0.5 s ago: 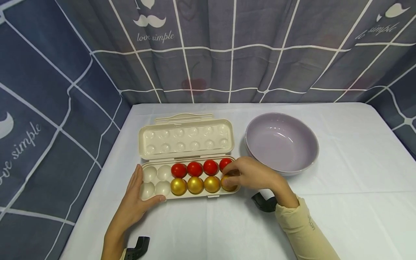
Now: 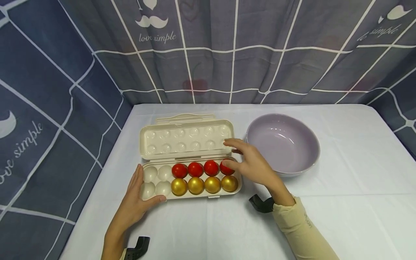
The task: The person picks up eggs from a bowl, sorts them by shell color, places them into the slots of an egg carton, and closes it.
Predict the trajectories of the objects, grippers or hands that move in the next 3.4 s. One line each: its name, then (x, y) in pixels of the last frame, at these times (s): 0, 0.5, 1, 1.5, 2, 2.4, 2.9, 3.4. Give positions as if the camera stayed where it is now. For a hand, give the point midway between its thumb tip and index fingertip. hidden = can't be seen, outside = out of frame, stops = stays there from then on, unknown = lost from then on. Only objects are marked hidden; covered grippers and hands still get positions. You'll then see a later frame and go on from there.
cream plastic egg carton with hinged lid: (188, 158) (188, 158) (187, 160) (186, 169) (184, 176) (186, 179) (185, 181) hidden
right hand: (221, 155) (225, 145) (227, 140) (221, 153) (214, 176) (211, 187) (208, 188) unknown

